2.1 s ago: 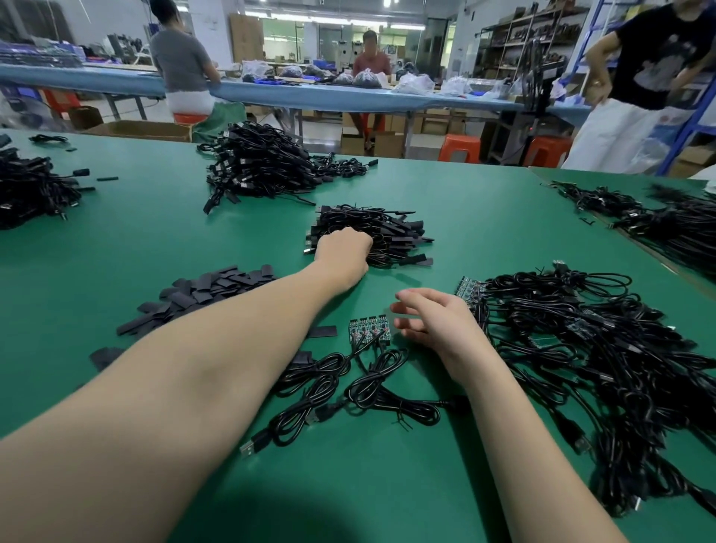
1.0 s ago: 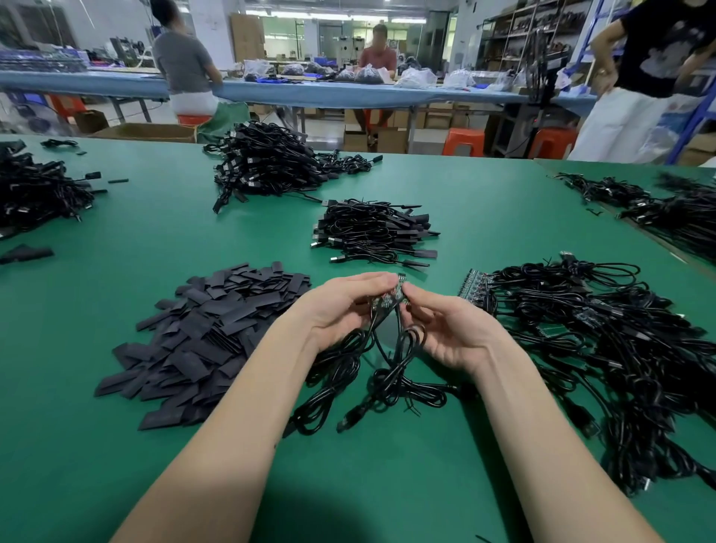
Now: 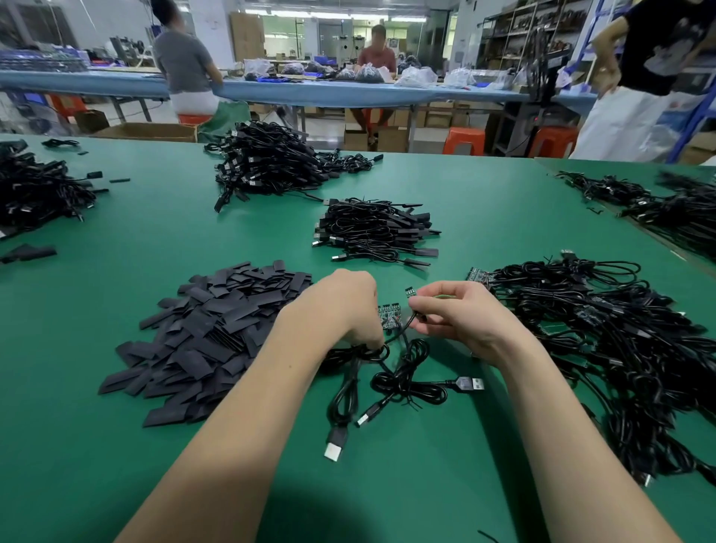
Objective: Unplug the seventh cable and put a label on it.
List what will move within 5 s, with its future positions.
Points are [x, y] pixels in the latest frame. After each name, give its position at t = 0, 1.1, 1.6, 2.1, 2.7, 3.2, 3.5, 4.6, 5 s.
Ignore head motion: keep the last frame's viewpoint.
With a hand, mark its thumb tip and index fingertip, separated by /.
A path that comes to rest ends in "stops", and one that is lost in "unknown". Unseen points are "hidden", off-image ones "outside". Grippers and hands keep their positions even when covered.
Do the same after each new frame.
black coiled USB cable: [345, 397] [395, 355] [387, 356] [380, 357] [365, 360] [359, 361] [345, 355] [351, 348] [347, 348]
black coiled USB cable: [349, 356] hidden hidden hidden hidden hidden hidden [310, 372] [310, 372]
flat black label sleeve: [332, 323] [332, 323] [327, 327] [368, 294] [424, 250] [427, 246] [427, 248] [430, 262] [430, 264]
left hand: [381, 340]/[370, 323] [424, 293]/[420, 288] unknown
right hand: [406, 304]/[411, 302] [416, 250]/[421, 252] [322, 326]/[320, 306] [347, 230]/[355, 230] [420, 250]/[420, 236] [422, 247]/[421, 238] [424, 250]/[423, 240] [425, 265]/[424, 255] [429, 264]/[420, 260]

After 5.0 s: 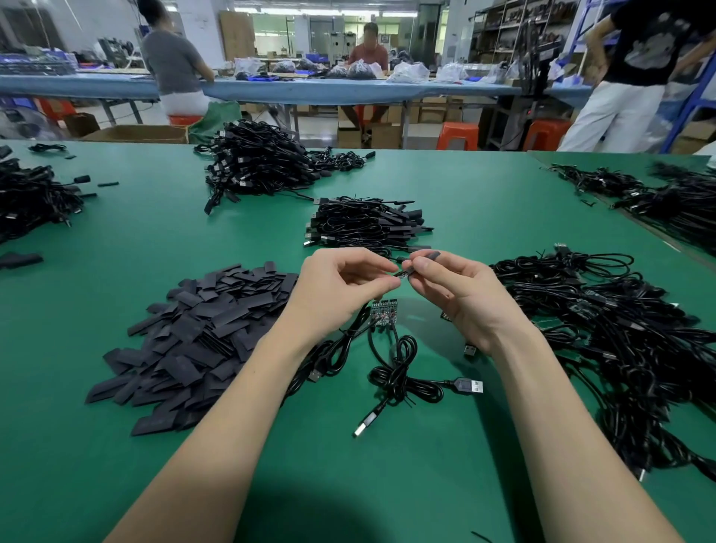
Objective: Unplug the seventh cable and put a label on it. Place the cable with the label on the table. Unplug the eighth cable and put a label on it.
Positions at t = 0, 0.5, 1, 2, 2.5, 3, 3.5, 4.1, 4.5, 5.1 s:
black coiled USB cable: [339, 349] [335, 352] [343, 348] [346, 347] [380, 329] [383, 244] [376, 242] [367, 245] stops
black coiled USB cable: [302, 373] [302, 373] [302, 373] [302, 373] [302, 373] [302, 373] [302, 373] [311, 366] [317, 361] [316, 369]
black coiled USB cable: [417, 389] [417, 389] [417, 389] [417, 389] [417, 389] [417, 389] [417, 389] [417, 389] [411, 377] [405, 376]
flat black label sleeve: [421, 262] [418, 264] [413, 262] [400, 263] [433, 262] [412, 263] stops
left hand: [398, 284]/[397, 274] [400, 286]/[399, 281] [400, 287]/[391, 277] [394, 286]/[385, 281] [406, 308]/[401, 295] [385, 241]/[395, 239] [370, 234]/[376, 228] [385, 285]/[385, 285] [391, 281]/[382, 275] [384, 282]/[392, 274]
right hand: [419, 263]/[410, 259] [414, 266]/[405, 259] [407, 262]/[399, 254] [397, 261]/[398, 245] [436, 250]/[443, 240] [433, 261]/[420, 269] [417, 264]/[402, 282] [398, 289]/[401, 298] [389, 282]/[391, 278] [388, 274]/[385, 273]

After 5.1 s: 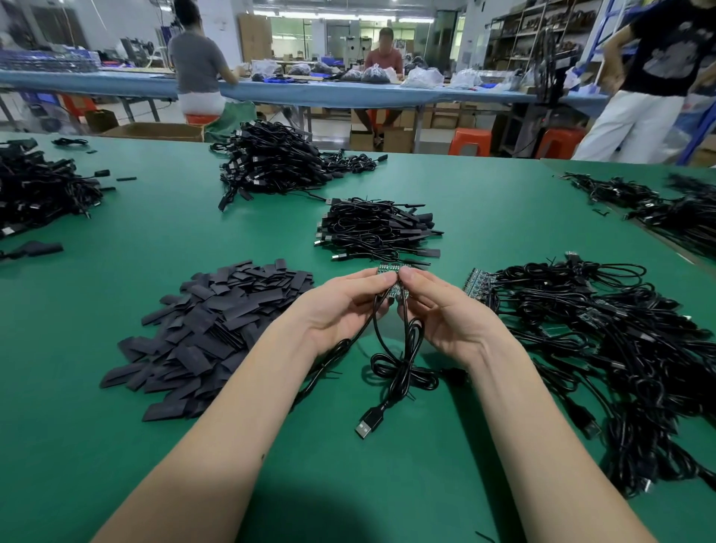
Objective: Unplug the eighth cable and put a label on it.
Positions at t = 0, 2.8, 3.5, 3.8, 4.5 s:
black coiled USB cable: [404, 363] [403, 362] [381, 344] [376, 342] [372, 345]
left hand: [394, 282]/[402, 275] [412, 304]/[414, 299] [404, 286]/[407, 282] [399, 281]/[397, 280] [399, 286]/[400, 284]
right hand: [399, 274]/[395, 273] [326, 276]/[315, 262] [423, 277]/[417, 260] [434, 261]/[428, 250] [438, 266]/[432, 255]

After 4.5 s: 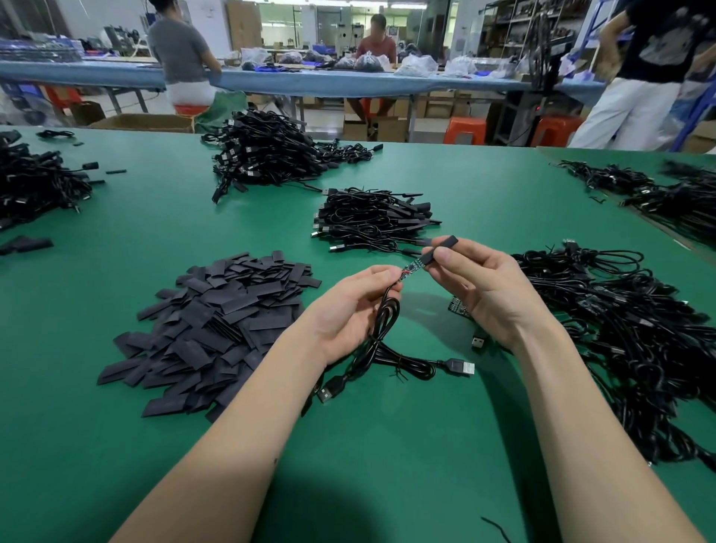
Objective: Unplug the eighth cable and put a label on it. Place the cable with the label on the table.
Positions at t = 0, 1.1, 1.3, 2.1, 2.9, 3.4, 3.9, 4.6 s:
black coiled USB cable: [374, 335] [370, 343] [370, 340] [382, 330] [386, 326] [386, 321] [389, 309] [385, 220]
flat black label sleeve: [437, 251] [435, 261] [424, 262] [443, 259] [427, 261] [417, 258] [428, 254] hidden
left hand: [400, 275]/[401, 273] [400, 285]/[402, 280] [399, 280]/[398, 278] [415, 286]/[417, 276] [415, 284]/[410, 274] [409, 278]/[403, 268] [424, 286]/[410, 271] [391, 226]/[391, 212]
right hand: [439, 254]/[432, 243] [437, 269]/[429, 251] [424, 273]/[417, 255] [436, 262]/[429, 255] [421, 262]/[410, 257] [414, 253]/[416, 233] [428, 247]/[432, 238] [433, 254]/[425, 258]

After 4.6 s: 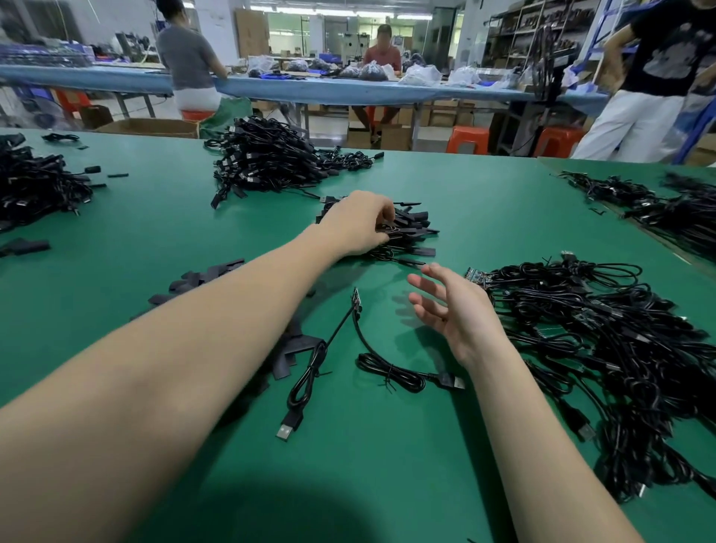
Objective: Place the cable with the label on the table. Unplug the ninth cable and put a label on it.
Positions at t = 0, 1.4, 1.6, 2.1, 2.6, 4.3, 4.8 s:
black coiled USB cable: [307, 376] [312, 378] [327, 370] [318, 388] [315, 395] hidden hidden
left hand: [386, 236]/[387, 221] [358, 256]/[355, 261] [372, 274]/[370, 270] [375, 268]/[379, 266] [381, 271]/[393, 270] unknown
right hand: [428, 265]/[419, 269] [368, 302]/[370, 299] [384, 287]/[384, 280] [380, 273]/[380, 271] [383, 272]/[377, 273] [317, 278]/[317, 277] [265, 318]/[261, 310]

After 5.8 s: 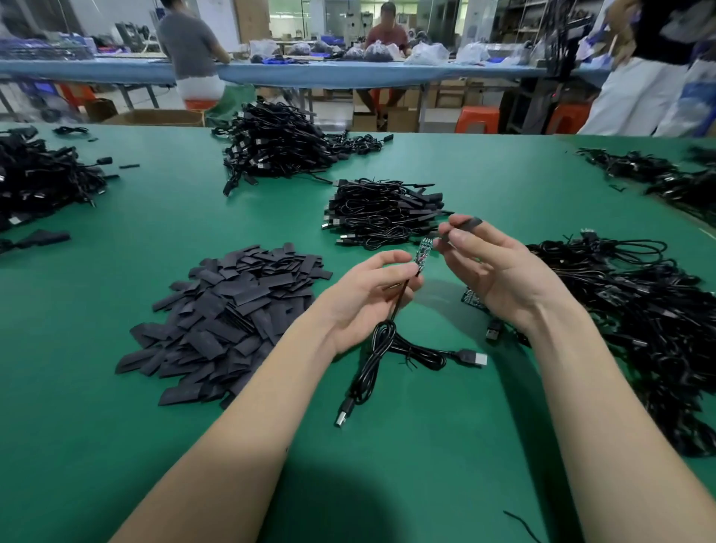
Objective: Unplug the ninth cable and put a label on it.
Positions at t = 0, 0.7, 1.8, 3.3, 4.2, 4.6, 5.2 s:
black coiled USB cable: [371, 360] [335, 357] [334, 349] [337, 339] [341, 334] [340, 335] [375, 314]
flat black label sleeve: [461, 228] [453, 242] [432, 257] [436, 252] [425, 245] [424, 246] [449, 246]
left hand: [417, 271]/[412, 259] [413, 282]/[414, 267] [413, 278]/[412, 261] [425, 272]/[417, 263] [415, 266]/[409, 256] [417, 267]/[410, 257] [415, 288]/[411, 279]
right hand: [451, 235]/[450, 220] [443, 253]/[441, 231] [427, 274]/[421, 253] [429, 256]/[421, 249] [426, 235]/[428, 217] [427, 236]/[427, 217] [454, 235]/[460, 231]

